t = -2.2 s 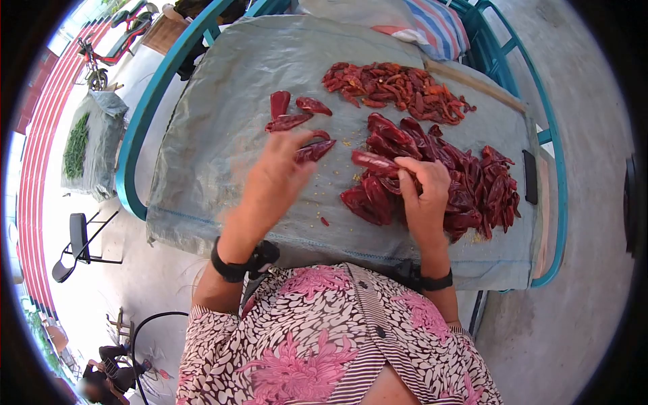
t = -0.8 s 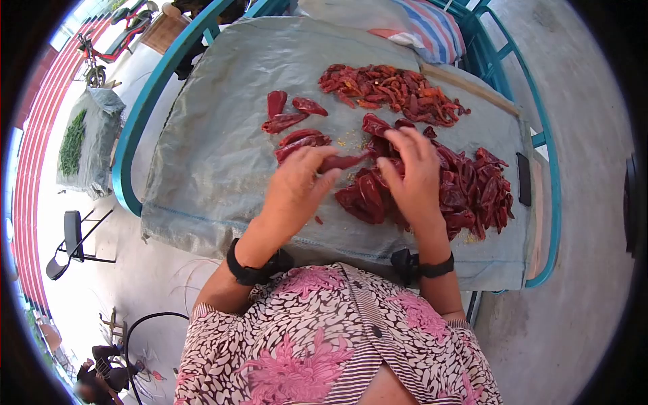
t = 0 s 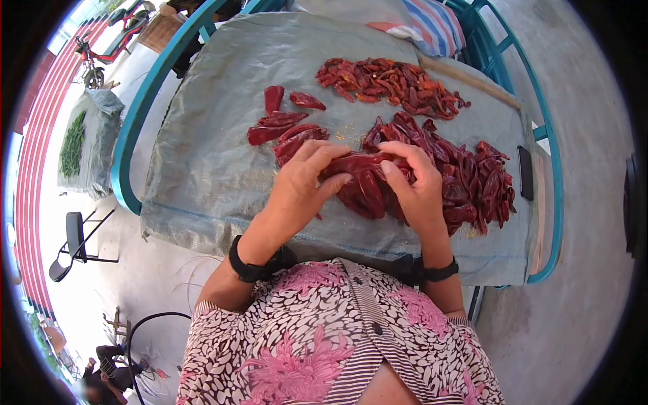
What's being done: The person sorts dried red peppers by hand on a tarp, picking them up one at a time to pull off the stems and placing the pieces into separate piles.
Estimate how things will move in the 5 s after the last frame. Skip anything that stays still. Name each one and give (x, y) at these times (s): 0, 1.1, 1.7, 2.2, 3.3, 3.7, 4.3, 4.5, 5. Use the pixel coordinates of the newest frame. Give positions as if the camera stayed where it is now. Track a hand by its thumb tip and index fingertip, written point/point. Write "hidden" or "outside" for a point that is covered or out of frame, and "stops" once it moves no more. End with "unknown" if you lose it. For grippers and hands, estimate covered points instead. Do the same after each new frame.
long dark red pepper: (354, 162) (276, 168) stops
dried red pepper: hidden hidden (341, 166) (301, 117) (301, 117) (301, 117) (301, 117) (301, 117) hidden
stubby dried red pepper: hidden hidden hidden (404, 140) (362, 147) (291, 143) (295, 146) (295, 146) hidden
smooth dark red pepper: hidden hidden (371, 184) (371, 184) (371, 184) (371, 184) (353, 183) (342, 164) (307, 128)
left hand: (340, 175)/(346, 145) (301, 158)/(300, 134) (329, 173)/(331, 148) (324, 174)/(329, 142) (345, 168)/(350, 142) (290, 148)/(287, 129) (342, 197)/(350, 162) (336, 176)/(332, 150) (344, 185)/(351, 164)
right hand: (383, 169)/(385, 149) (379, 198)/(379, 168) (390, 175)/(394, 154) (398, 150)/(400, 132) (371, 155)/(370, 137) (374, 186)/(380, 169) (363, 185)/(366, 171) (369, 196)/(373, 175) (365, 204)/(363, 186)

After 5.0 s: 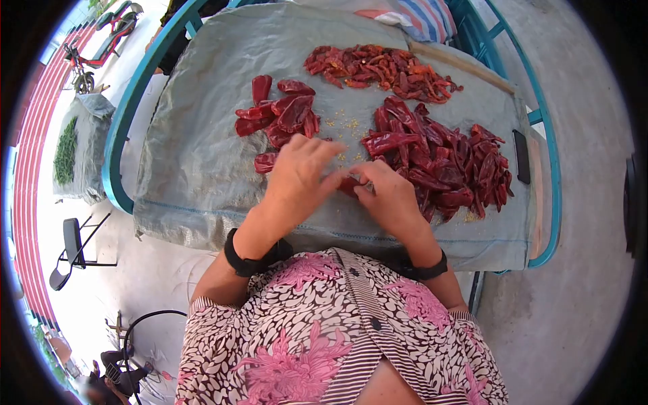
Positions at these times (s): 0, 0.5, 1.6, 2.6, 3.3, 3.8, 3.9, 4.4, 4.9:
wide flat red pepper: (349, 186) (336, 119) hidden hidden hidden hidden hidden hidden hidden
long wrinkled red pepper: hidden hidden hidden hidden (349, 134) (296, 100) stops
short dark red pepper: hidden hidden hidden hidden hidden (365, 141) (367, 141) (373, 133) (332, 101)
left hand: (335, 170)/(341, 148) (320, 126)/(318, 112) (325, 140)/(328, 108) (325, 127)/(310, 81) (338, 143)/(334, 121) (329, 140)/(329, 107) (338, 147)/(345, 119) (357, 158)/(358, 131) (327, 126)/(315, 106)
right hand: (358, 190)/(355, 171) (401, 153)/(396, 131) (401, 130)/(403, 116) (400, 157)/(403, 135) (388, 150)/(387, 135) (372, 150)/(368, 132) (370, 150)/(366, 132) (385, 135)/(383, 112) (377, 142)/(374, 131)

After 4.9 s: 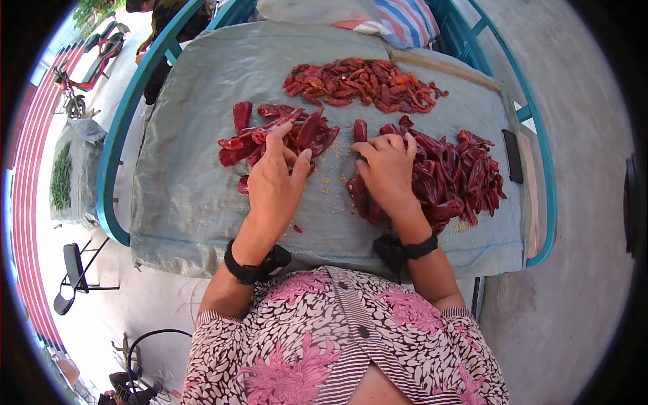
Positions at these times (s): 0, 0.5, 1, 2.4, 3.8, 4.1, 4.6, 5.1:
short dark red pepper: (309, 130) (336, 148) stops
narrow dark red pepper: (359, 132) (358, 135) (356, 150) stops
thin dried red pepper: hidden hidden hidden hidden (372, 170) (331, 131) hidden hidden
flat bright red pepper: hidden hidden hidden hidden hidden hidden (375, 173) (311, 139)
left hand: (307, 154)/(293, 134) (310, 160)/(313, 148) (330, 176)/(335, 166) (307, 141)/(312, 114) (360, 186)/(367, 156) (319, 153)/(313, 129) (356, 186)/(362, 164) (302, 146)/(297, 126)
right hand: (361, 161)/(356, 150) (374, 153)/(371, 139) (370, 168)/(364, 138) (391, 142)/(398, 121) (381, 177)/(383, 164) (405, 176)/(410, 159) (384, 178)/(388, 167) (359, 180)/(366, 159)

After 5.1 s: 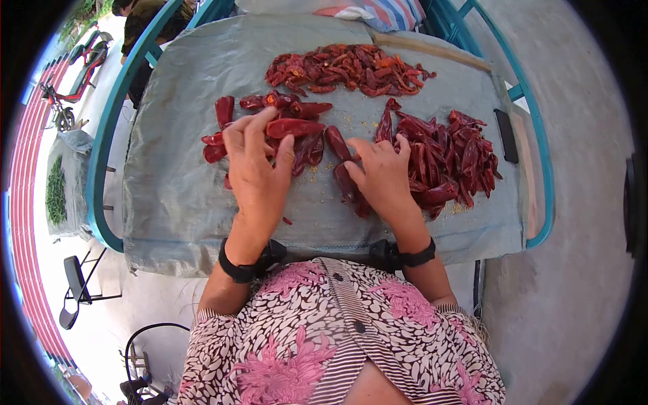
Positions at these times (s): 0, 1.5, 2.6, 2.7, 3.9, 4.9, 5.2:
small maroon pepper: (345, 182) (349, 162) (315, 150) (315, 150) hidden hidden hidden
pointed maroon pepper: hidden hidden (350, 184) (351, 184) (346, 166) stops
left hand: (283, 135)/(276, 115) (342, 173)/(347, 149) (337, 191)/(347, 169) (336, 194)/(342, 170) (335, 174)/(344, 148) (311, 169)/(326, 156) (326, 171)/(339, 150)
right hand: (347, 167)/(352, 144) (356, 174)/(356, 146) (365, 202)/(361, 175) (368, 196)/(368, 176) (377, 148)/(373, 134) (416, 170)/(427, 144) (416, 157)/(422, 135)

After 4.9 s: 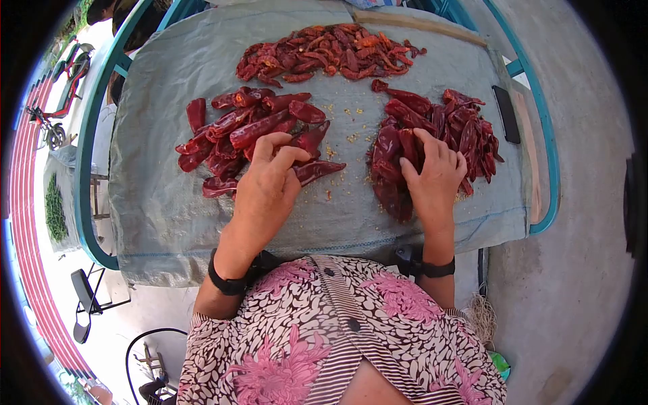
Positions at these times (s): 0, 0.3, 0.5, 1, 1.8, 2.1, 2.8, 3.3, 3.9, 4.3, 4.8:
thick dried red pepper: (410, 147) (403, 137) (356, 156) (329, 167) (291, 133) hidden hidden hidden hidden hidden hidden
long bright red pepper: hidden hidden hidden hidden (339, 145) (307, 110) (320, 104) stops
flat maroon pepper: hidden hidden hidden hidden hidden hidden (352, 163) (340, 173) (332, 165) (337, 201) (337, 201)
slim dried red pepper: hidden hidden hidden hidden hidden hidden hidden hidden (344, 209) (363, 172) (348, 151)
left hand: (287, 172)/(302, 156) (303, 173)/(314, 149) (329, 183)/(331, 139) (319, 172)/(318, 153) (321, 174)/(319, 144) (297, 157)/(293, 116) (324, 179)/(334, 160) (331, 180)/(340, 160) (309, 161)/(314, 152) (338, 189)/(345, 163) (325, 177)/(324, 162)
right hand: (408, 160)/(419, 131) (405, 149)/(411, 124) (356, 171)/(357, 144) (345, 184)/(338, 155) (395, 145)/(399, 127) (379, 158)/(390, 133) (364, 169)/(354, 141) (366, 181)/(358, 152) (353, 217)/(341, 202) (372, 188)/(370, 171) (405, 171)/(409, 150)

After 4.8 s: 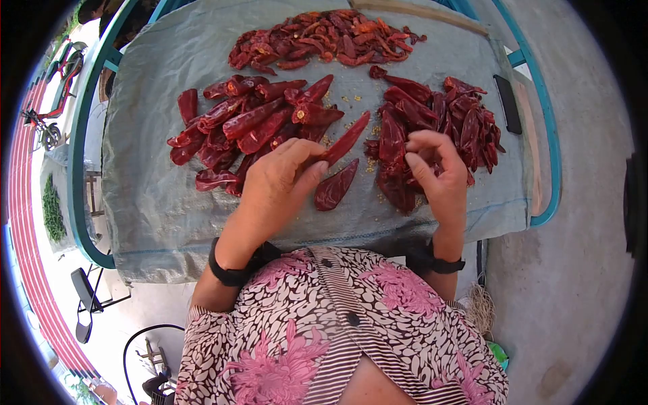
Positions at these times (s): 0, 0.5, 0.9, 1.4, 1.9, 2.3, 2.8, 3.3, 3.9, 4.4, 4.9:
dried dark red pepper: hidden (382, 171) (321, 164) (318, 160) hidden hidden hidden hidden hidden hidden hidden
triangular red pepper: hidden hidden hidden (400, 135) (339, 153) (346, 163) (357, 167) stops
small thin red pepper: hidden hidden hidden hidden hidden (384, 149) (317, 157) (333, 157) (326, 116) hidden hidden
small dried red pepper: hidden hidden hidden hidden hidden hidden hidden hidden hidden (402, 121) (364, 121)
left hand: (322, 168)/(321, 151) (330, 182)/(336, 156) (327, 178)/(323, 151) (312, 172)/(306, 142) (316, 166)/(316, 152) (316, 164)/(318, 142) (322, 168)/(321, 148) (321, 166)/(323, 142) (327, 152)/(333, 128) (338, 138)/(338, 111) (352, 145)/(356, 115)
right hand: (405, 161)/(410, 139) (389, 181)/(389, 155) (389, 151)/(393, 129) (398, 143)/(404, 121) (385, 160)/(386, 134) (391, 158)/(390, 143) (394, 137)/(402, 116) (415, 121)/(420, 107) (421, 115)/(420, 98) (403, 131)/(412, 109) (383, 142)/(384, 125)

